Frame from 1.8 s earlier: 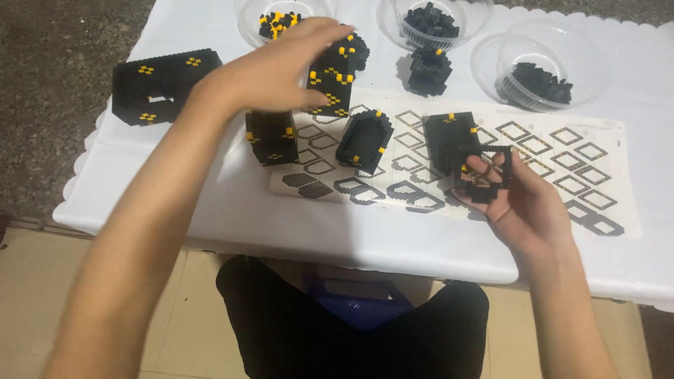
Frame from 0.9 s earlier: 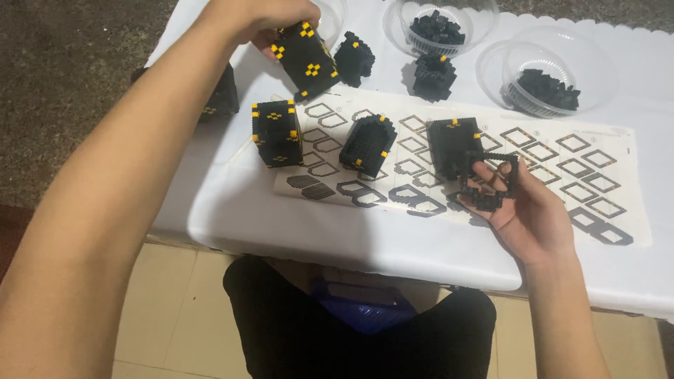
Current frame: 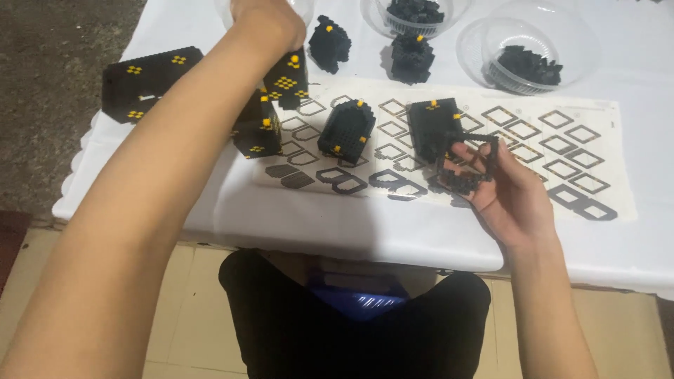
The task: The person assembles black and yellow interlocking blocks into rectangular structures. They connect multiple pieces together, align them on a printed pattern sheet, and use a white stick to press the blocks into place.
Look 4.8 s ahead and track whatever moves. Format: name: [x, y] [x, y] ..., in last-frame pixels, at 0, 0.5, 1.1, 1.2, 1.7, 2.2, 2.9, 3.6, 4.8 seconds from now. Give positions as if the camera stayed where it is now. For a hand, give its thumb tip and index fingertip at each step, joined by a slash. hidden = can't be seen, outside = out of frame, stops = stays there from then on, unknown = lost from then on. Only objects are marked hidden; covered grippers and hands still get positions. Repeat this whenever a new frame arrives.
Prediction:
black and yellow block tower: [258, 128] [258, 128] [221, 109] [242, 106] [433, 131] [479, 123] [528, 124] [526, 134] [529, 132]
black block square frame: [467, 164] [462, 165] [394, 174] [386, 175] [417, 187] [459, 184] hidden hidden hidden
small white mallet stick: hidden hidden hidden hidden [240, 126] [240, 126] [240, 126] [240, 126] [532, 123]
left hand: [285, 36]/[280, 39] [248, 146]/[245, 83] [223, 134]/[186, 76] [239, 136]/[210, 69] [428, 141]/[437, 76] [479, 136]/[497, 71] [511, 147]/[548, 91] [505, 120]/[522, 47] [482, 156]/[469, 165]
right hand: [500, 144]/[484, 155] [496, 146]/[480, 156] [415, 172]/[402, 163] [402, 181]/[412, 194] [434, 181]/[413, 158] [477, 191]/[461, 146] [492, 174]/[515, 139] [530, 162]/[533, 117] [519, 164]/[545, 124]

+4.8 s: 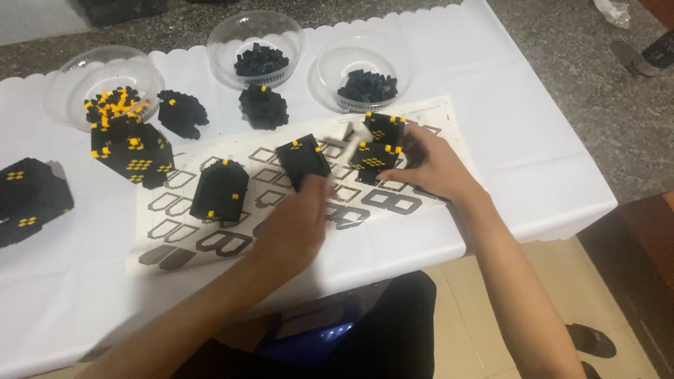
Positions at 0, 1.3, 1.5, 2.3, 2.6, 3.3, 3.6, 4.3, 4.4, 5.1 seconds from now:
black and yellow block tower: [379, 147] [376, 150] [386, 155] [385, 151] [394, 150] [391, 149] [394, 150] [394, 149] [388, 149] [396, 139]
small white mallet stick: [347, 155] [366, 149] [365, 144] [367, 153] [366, 158] [380, 148] [380, 159] [103, 220] [92, 236] [62, 255]
left hand: [325, 192]/[326, 198] [332, 198]/[336, 188] [325, 196]/[330, 184] [331, 203]/[338, 185] [328, 202]/[335, 184] [334, 200]/[349, 169] [330, 200]/[343, 177] [72, 265]/[87, 255] [58, 284]/[64, 262] [109, 182]/[109, 118]
right hand: [375, 180]/[383, 140] [379, 184]/[378, 108] [381, 187]/[383, 129] [387, 190]/[386, 141] [384, 192]/[390, 114] [376, 189]/[392, 139] [378, 197]/[391, 135] [393, 180]/[392, 122] [384, 183]/[398, 103] [428, 142]/[371, 104]

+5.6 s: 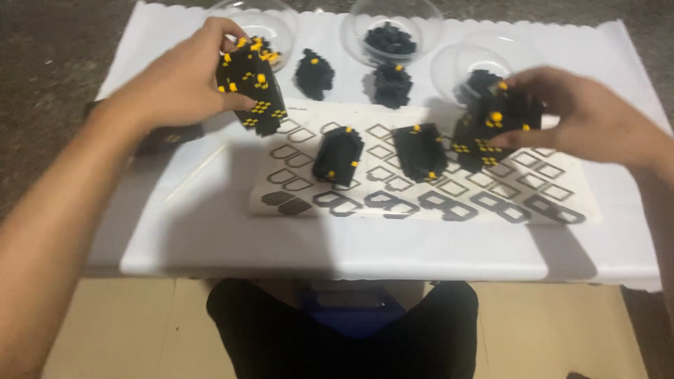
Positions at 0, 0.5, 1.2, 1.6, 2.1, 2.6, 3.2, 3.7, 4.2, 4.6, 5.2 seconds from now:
black and yellow block tower: [252, 89] [226, 148] [234, 148] stops
black and yellow block tower: [497, 124] [275, 134] [285, 140] [288, 130] stops
black arched block piece with yellow studs: [338, 156] [338, 156] [338, 156] [338, 156] [345, 151] [362, 158] [367, 152] [339, 167] [337, 159] stops
black arched block piece with yellow studs: [420, 153] [420, 153] [420, 153] [420, 153] [422, 150] [436, 149] [463, 150] [496, 150] [517, 153] [516, 153] [505, 156]
left hand: [253, 107]/[241, 40] [216, 156]/[213, 119] [236, 170]/[228, 117] [302, 176]/[295, 139] [358, 184]/[328, 144] [360, 182]/[343, 136] [356, 180]/[352, 133] [346, 200]/[323, 163] [347, 191]/[323, 167] [347, 191]/[321, 171] [326, 187]/[322, 167]
right hand: [498, 144]/[503, 90] [263, 141]/[250, 104] [285, 160]/[258, 107] [401, 118]/[406, 89] [416, 183]/[435, 131] [451, 181]/[462, 133] [483, 182]/[481, 135] [499, 180]/[515, 139] [513, 178]/[537, 146] [510, 176]/[536, 148] [492, 184]/[517, 152]

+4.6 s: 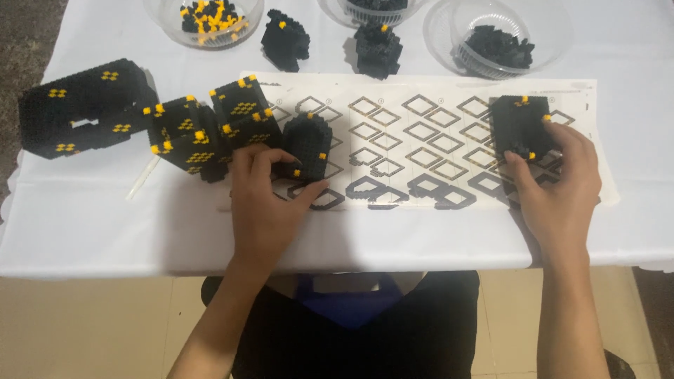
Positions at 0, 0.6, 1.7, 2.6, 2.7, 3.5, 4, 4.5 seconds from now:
black arched block piece with yellow studs: [306, 146] [307, 147] [312, 147] [316, 144] [317, 142] [330, 128] [357, 130] [355, 131]
black arched block piece with yellow studs: [522, 128] [506, 134] [509, 136] [501, 145] [501, 146] [515, 138] [533, 126] [525, 127]
left hand: [323, 183]/[291, 162] [297, 180]/[290, 158] [304, 178]/[305, 165] [330, 178]/[312, 160] [354, 170]/[302, 144] [325, 164]/[349, 134] [353, 147]/[368, 117] [356, 158]/[376, 113]
right hand: [513, 157]/[545, 124] [492, 168]/[523, 130] [495, 173]/[520, 139] [489, 177]/[501, 148] [489, 177]/[502, 148] [511, 169]/[524, 148] [528, 157]/[536, 141] [523, 158]/[534, 151]

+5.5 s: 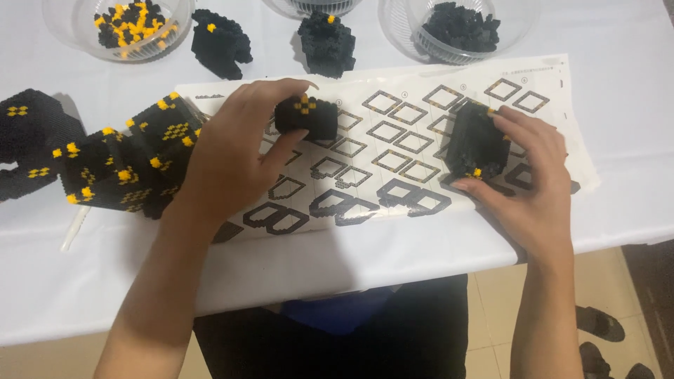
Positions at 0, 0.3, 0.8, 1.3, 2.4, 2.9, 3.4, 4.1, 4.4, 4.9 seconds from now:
black arched block piece with yellow studs: [306, 117] [303, 113] [305, 114] [306, 116] [305, 108] [305, 108] [305, 108] [309, 116] [288, 129] [286, 142]
black arched block piece with yellow studs: [479, 141] [479, 141] [527, 117] [528, 127] [528, 124] [525, 126] [518, 125] [485, 132] stops
right hand: [453, 186]/[494, 120] [451, 181]/[480, 131] [508, 148]/[536, 137] [536, 142]/[564, 127] [532, 140]/[560, 135] [529, 144]/[553, 141] [518, 140]/[541, 137] [470, 167]/[482, 149] stops

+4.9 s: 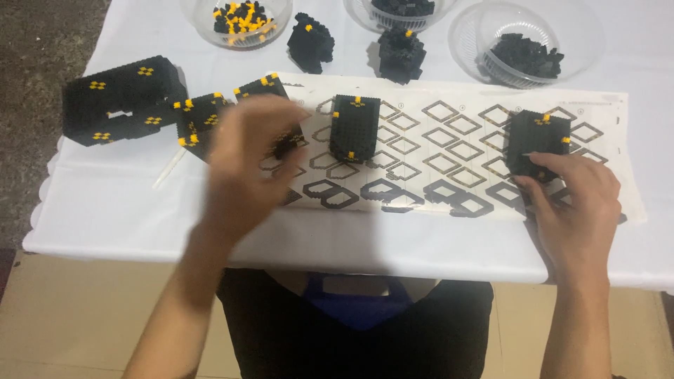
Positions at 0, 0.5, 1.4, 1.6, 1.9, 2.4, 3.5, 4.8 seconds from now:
black and yellow block tower: [268, 100] [267, 115] [259, 103] [262, 102] [265, 102] [270, 102] [262, 87] [262, 87]
black arched block piece with yellow studs: [355, 128] [355, 128] [355, 128] [355, 128] [355, 128] [355, 128] [348, 63] [349, 82]
black arched block piece with yellow studs: [538, 144] [512, 151] [515, 149] [515, 149] [508, 147] [502, 152] [475, 129] [386, 83]
left hand: [303, 145]/[303, 116] [266, 133]/[258, 77] [253, 125]/[252, 62] [257, 129]/[255, 62] [257, 127]/[262, 62] [265, 127]/[270, 62] [356, 63]/[367, 19] [356, 76]/[352, 61]
right hand: [521, 177]/[533, 164] [503, 188]/[507, 165] [493, 194]/[513, 160] [494, 195]/[511, 159] [497, 193]/[504, 158] [503, 191]/[505, 167] [460, 153]/[490, 100] [396, 90]/[393, 63]

